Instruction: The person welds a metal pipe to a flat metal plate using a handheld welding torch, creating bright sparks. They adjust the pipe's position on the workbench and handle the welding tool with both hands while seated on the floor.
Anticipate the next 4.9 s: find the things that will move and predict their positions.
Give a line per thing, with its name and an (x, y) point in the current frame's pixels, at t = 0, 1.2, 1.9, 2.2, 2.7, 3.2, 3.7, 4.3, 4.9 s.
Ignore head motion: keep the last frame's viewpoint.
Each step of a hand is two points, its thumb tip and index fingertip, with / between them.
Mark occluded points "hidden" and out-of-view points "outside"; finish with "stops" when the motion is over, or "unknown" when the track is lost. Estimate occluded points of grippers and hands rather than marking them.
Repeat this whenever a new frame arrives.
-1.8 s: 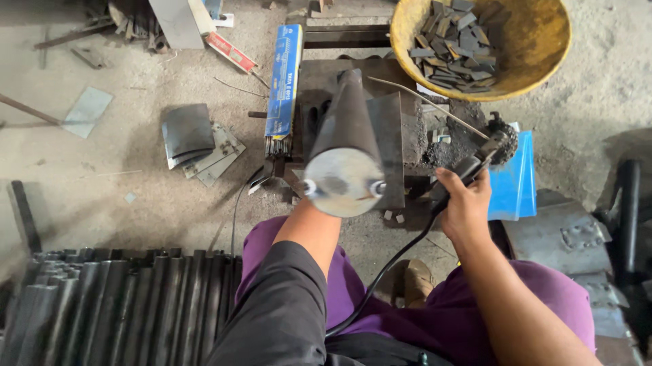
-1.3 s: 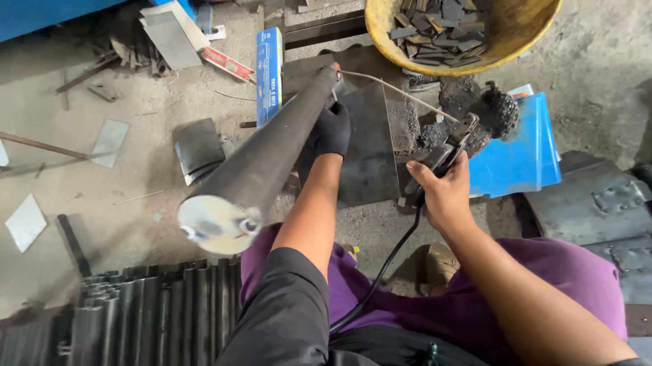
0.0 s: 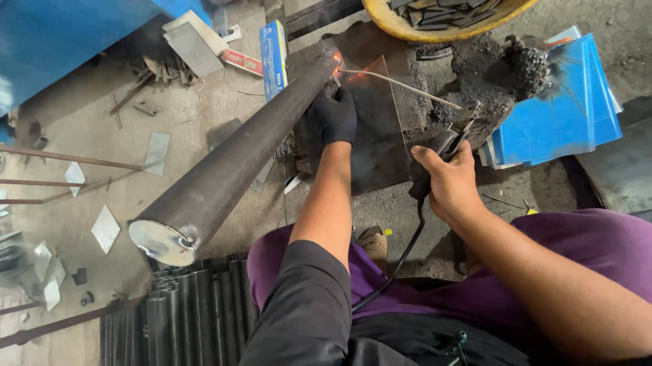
capped steel pipe with attached flat plate: (270, 132) (254, 141) (286, 129) (331, 96) (359, 80) (330, 85) (276, 100) (281, 110) (282, 110)
black welding electrode holder with rod and cable: (441, 153) (436, 144) (474, 132) (474, 128) (470, 128) (479, 114) (444, 104) (434, 105) (435, 108)
left hand: (342, 89)/(334, 89) (341, 92)/(340, 97) (345, 89)/(336, 88) (336, 87)/(318, 79) (334, 85)/(300, 73) (325, 91)/(299, 67) (319, 102)/(296, 74) (331, 101)/(312, 83) (329, 103)/(315, 88)
right hand: (418, 148)/(436, 139) (408, 151)/(426, 139) (455, 119)/(471, 113) (462, 115)/(472, 107) (454, 119)/(466, 111) (453, 112)/(481, 94) (415, 124)/(453, 79) (405, 128)/(444, 84) (407, 129)/(443, 85)

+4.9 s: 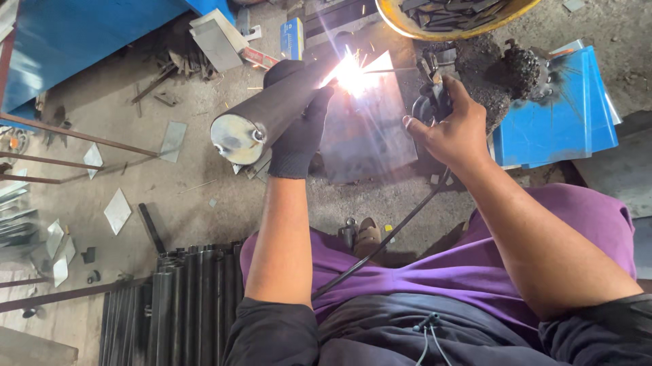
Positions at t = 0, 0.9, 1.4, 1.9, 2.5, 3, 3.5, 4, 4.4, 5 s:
right hand: (408, 120)/(441, 78) (410, 118)/(447, 76) (410, 119)/(443, 78) (409, 120)/(442, 79) (412, 123)/(435, 89) (411, 121)/(432, 92) (415, 118)/(452, 77) (414, 119)/(437, 85) (415, 120)/(433, 91) (411, 121)/(440, 86)

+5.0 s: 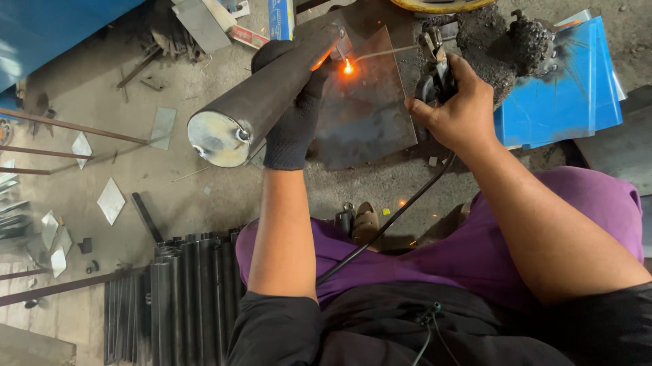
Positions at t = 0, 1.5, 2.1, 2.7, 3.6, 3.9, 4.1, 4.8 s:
capped steel pipe with attached flat plate: (276, 84) (283, 87) (278, 87) (280, 87) (319, 60) outside stops
black welding electrode holder with rod and cable: (437, 76) (435, 81) (446, 75) (444, 77) (451, 75) (412, 110) (382, 132) (368, 126)
left hand: (328, 66)/(302, 49) (331, 75)/(315, 63) (331, 71)/(300, 52) (335, 69)/(308, 53) (328, 57)/(306, 26) (274, 69)/(264, 64) (252, 74)/(261, 74) (239, 73)/(244, 72)
right hand: (410, 102)/(440, 63) (411, 103)/(431, 75) (417, 97)/(451, 60) (416, 100)/(448, 67) (430, 83)/(446, 60) (391, 127)/(406, 81) (368, 152)/(366, 111) (369, 144)/(358, 111)

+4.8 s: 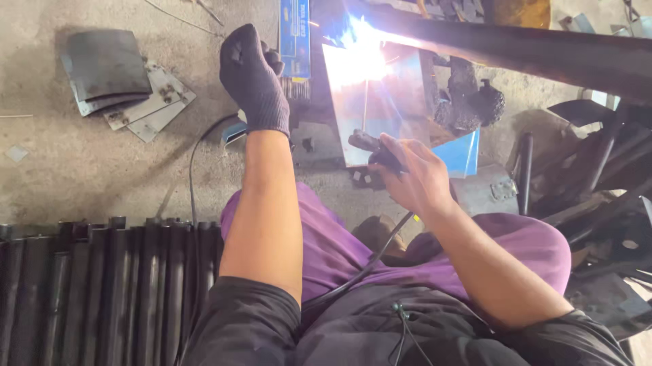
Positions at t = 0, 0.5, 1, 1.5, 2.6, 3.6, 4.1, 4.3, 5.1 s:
black welding electrode holder with rod and cable: (385, 153) (385, 147) (389, 146) (391, 145) (389, 139) (388, 133) (390, 134) (390, 132) (385, 138)
left hand: (251, 30)/(254, 33) (248, 30)/(252, 32) (253, 29)/(258, 32) (252, 27)/(261, 31) (249, 29)/(258, 35) (248, 38)/(257, 41) (249, 35)/(260, 41) (249, 40)/(255, 39) (240, 45)/(257, 56)
right hand: (376, 168)/(384, 137) (375, 162)/(385, 129) (380, 161)/(386, 130) (381, 159)/(389, 127) (382, 152)/(386, 121) (381, 147)/(386, 119) (380, 149)/(390, 117) (380, 148)/(388, 116) (378, 154)/(385, 122)

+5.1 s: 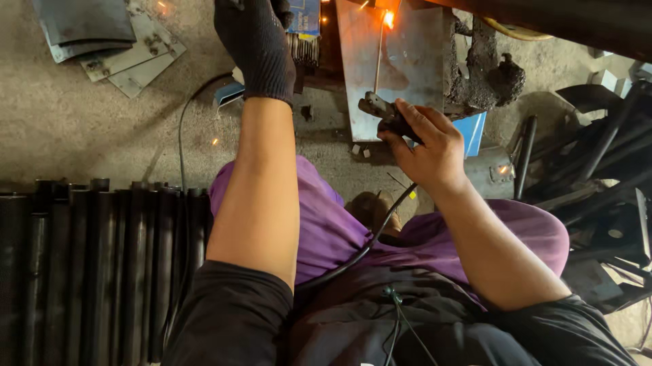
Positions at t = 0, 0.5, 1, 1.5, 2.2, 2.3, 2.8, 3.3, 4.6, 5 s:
black welding electrode holder with rod and cable: (396, 118) (397, 120) (396, 122) (396, 120) (402, 117) (402, 116) (401, 116) (400, 115) (418, 116) (403, 121)
left hand: outside/(262, 2) outside outside outside outside outside outside outside outside outside
right hand: (385, 134)/(399, 100) (386, 136)/(400, 102) (389, 137)/(398, 104) (387, 136)/(397, 104) (390, 133)/(406, 99) (391, 131)/(407, 98) (391, 131)/(395, 107) (389, 132)/(403, 99) (412, 115)/(418, 98) (396, 133)/(405, 106)

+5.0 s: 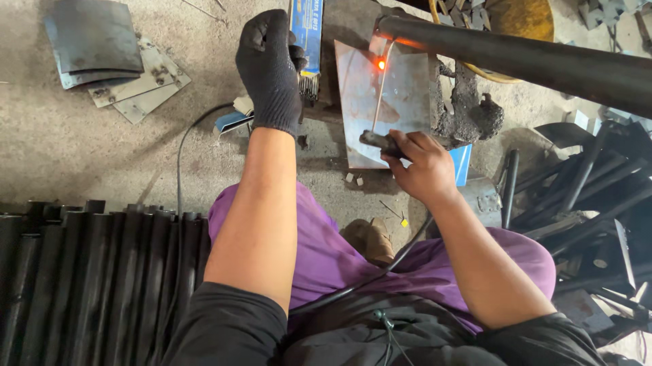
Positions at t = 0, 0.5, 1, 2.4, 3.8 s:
left hand: (281, 18)/(283, 21) (282, 17)/(284, 19) (283, 22)/(285, 25) (280, 26)/(284, 28) (280, 15)/(283, 36)

